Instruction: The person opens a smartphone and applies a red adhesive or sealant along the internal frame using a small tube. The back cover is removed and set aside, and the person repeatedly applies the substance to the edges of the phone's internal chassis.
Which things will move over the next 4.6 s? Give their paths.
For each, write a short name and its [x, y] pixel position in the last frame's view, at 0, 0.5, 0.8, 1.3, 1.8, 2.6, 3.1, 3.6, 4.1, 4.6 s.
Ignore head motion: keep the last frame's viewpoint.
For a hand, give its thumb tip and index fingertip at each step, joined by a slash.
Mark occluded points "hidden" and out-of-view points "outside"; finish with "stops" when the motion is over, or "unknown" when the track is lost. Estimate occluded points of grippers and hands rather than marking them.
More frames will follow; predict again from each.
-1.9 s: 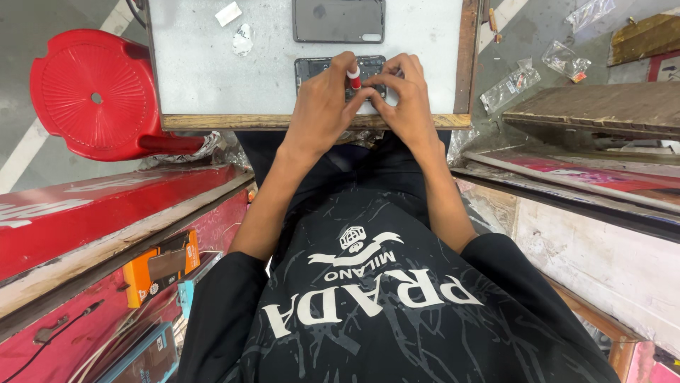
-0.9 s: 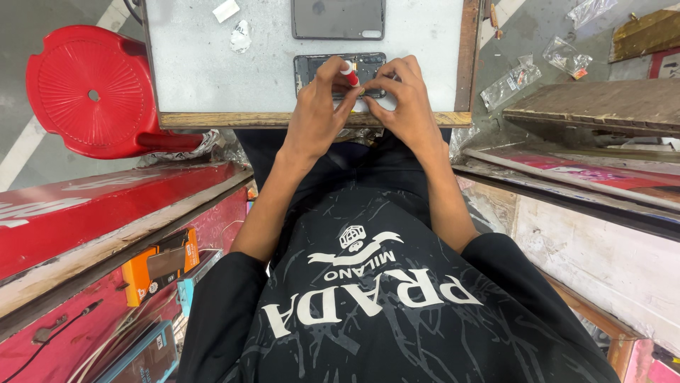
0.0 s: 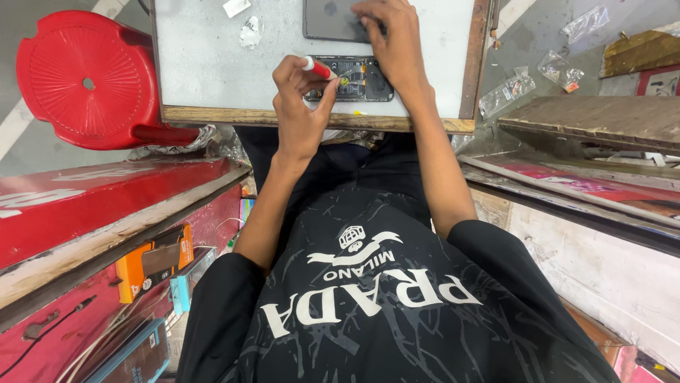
small red screwdriver with white cap: [323, 71] [375, 70] [385, 73] [394, 84] [398, 88] [408, 92] [414, 95] [413, 90] [410, 83] [416, 86]
left hand: [336, 80]/[306, 59] [376, 82]/[367, 53] [386, 85]/[380, 57] [392, 93]/[396, 67] [394, 95]/[401, 73] [391, 99]/[411, 79] [387, 102]/[413, 77] [388, 103]/[412, 78] [393, 96]/[407, 72] [390, 98]/[416, 74]
right hand: [363, 16]/[355, 5] [399, 90]/[397, 76] [397, 88]/[394, 74] [396, 89]/[397, 77] [400, 91]/[399, 78] [401, 95]/[398, 79] [401, 93]/[396, 74] stops

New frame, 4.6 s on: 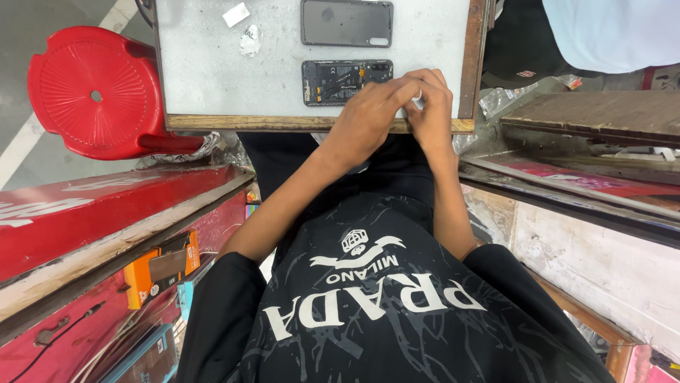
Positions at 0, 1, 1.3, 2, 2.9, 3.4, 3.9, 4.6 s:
small red screwdriver with white cap: [413, 97] [391, 86] [392, 89] [406, 93] [409, 98] [411, 101] [407, 91] [399, 91]
left hand: [389, 108]/[414, 85] [393, 97]/[394, 66] [393, 98]/[395, 70] [393, 104]/[414, 73] [390, 113]/[415, 96] [388, 112]/[408, 89] [395, 108]/[405, 82] [398, 102]/[406, 69]

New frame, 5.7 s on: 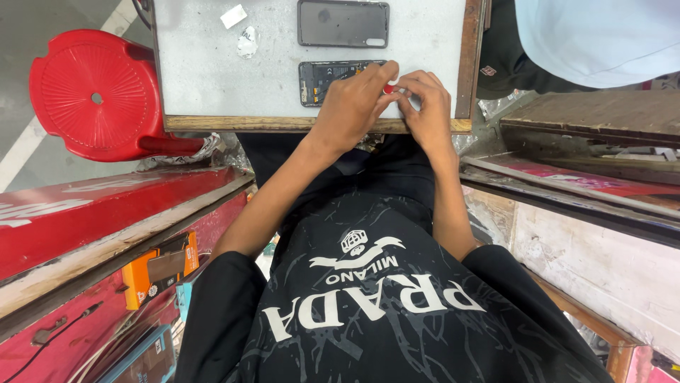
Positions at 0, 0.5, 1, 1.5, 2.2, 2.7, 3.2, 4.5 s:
small red screwdriver with white cap: [389, 89] [393, 88] [387, 86] [391, 91] [391, 88] [387, 86] [386, 83] [371, 49]
left hand: [396, 98]/[395, 65] [392, 101]/[399, 63] [395, 93]/[395, 59] [394, 104]/[400, 69] [392, 100]/[399, 67] [396, 97]/[393, 66] [392, 93]/[387, 68] [376, 59]/[368, 26]
right hand: [398, 99]/[395, 82] [398, 100]/[397, 87] [393, 101]/[391, 88] [392, 103]/[391, 90] [389, 104]/[391, 90] [390, 103]/[392, 92] [388, 104]/[390, 89] [375, 102]/[382, 64]

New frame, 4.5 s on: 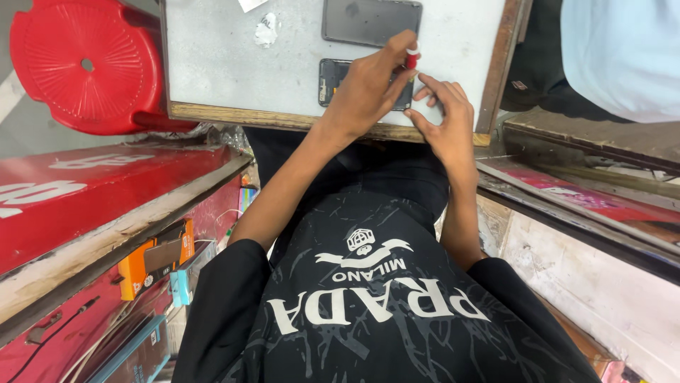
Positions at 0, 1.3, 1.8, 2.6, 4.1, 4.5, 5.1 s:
small red screwdriver with white cap: [411, 62] [406, 82] [412, 78] [423, 72] [436, 77] [430, 79] [423, 75]
left hand: [414, 72]/[412, 37] [408, 97]/[427, 74] [411, 91]/[431, 60] [413, 84]/[425, 56] [419, 90]/[432, 63] [427, 84]/[437, 59] [430, 80]/[438, 51]
right hand: [404, 114]/[418, 74] [402, 116]/[416, 96] [404, 123]/[415, 94] [402, 122]/[412, 93] [407, 119]/[409, 106] stops

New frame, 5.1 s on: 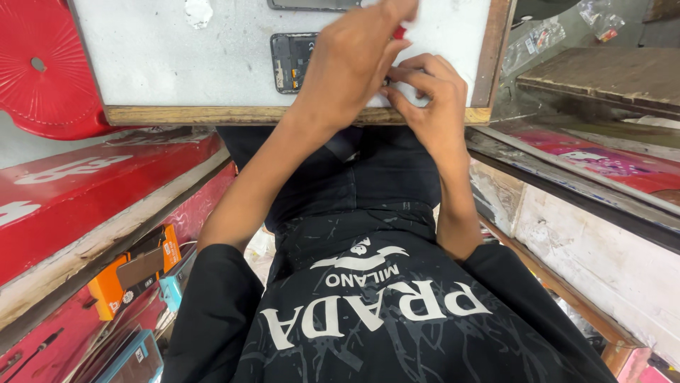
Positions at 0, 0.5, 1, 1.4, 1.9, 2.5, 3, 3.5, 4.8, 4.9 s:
small red screwdriver with white cap: [398, 34] [399, 28] [391, 30] [395, 34] [389, 26] [369, 6] [306, 12] [305, 37] [352, 36] [355, 22]
left hand: [408, 40]/outside [404, 38]/outside [406, 44]/outside [399, 44]/outside [390, 44]/outside [378, 17]/outside [327, 22]/outside [326, 46]/[279, 29] [375, 36]/[345, 32] [366, 35]/[346, 7]
right hand: [387, 88]/[392, 69] [394, 66]/[399, 43] [391, 70]/[396, 57] [394, 69]/[394, 51] [390, 67]/[392, 50] [383, 67]/[389, 44] stops

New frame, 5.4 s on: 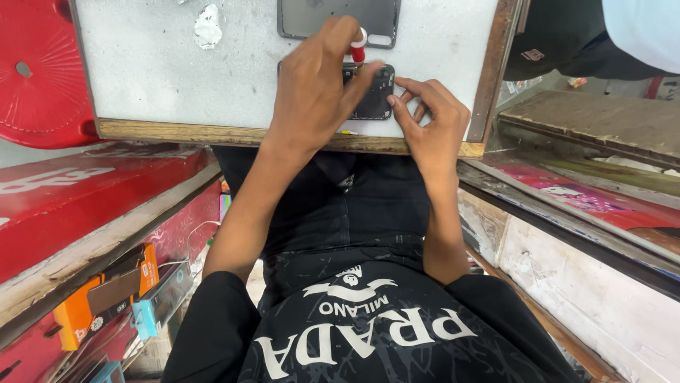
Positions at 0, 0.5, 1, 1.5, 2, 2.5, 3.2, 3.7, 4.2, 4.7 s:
small red screwdriver with white cap: [358, 53] [277, 31] [286, 39] [291, 42] [305, 47] [307, 47] [315, 53] [302, 46] [308, 43] [298, 42]
left hand: [378, 64]/[355, 27] [297, 39]/[247, 14] [297, 38]/[258, 21] [303, 41]/[268, 27] [307, 50]/[295, 29] [314, 47]/[300, 26] [323, 62]/[305, 30] [317, 44]/[288, 8] [315, 51]/[295, 9] [322, 45]/[290, 19]
right hand: [391, 100]/[398, 78] [388, 99]/[393, 79] [408, 94]/[418, 72] [408, 91]/[417, 71] [406, 92]/[415, 74] [407, 94]/[413, 76] [406, 102]/[414, 84] [405, 100]/[414, 81] [381, 95]/[381, 78] [366, 91]/[364, 81]

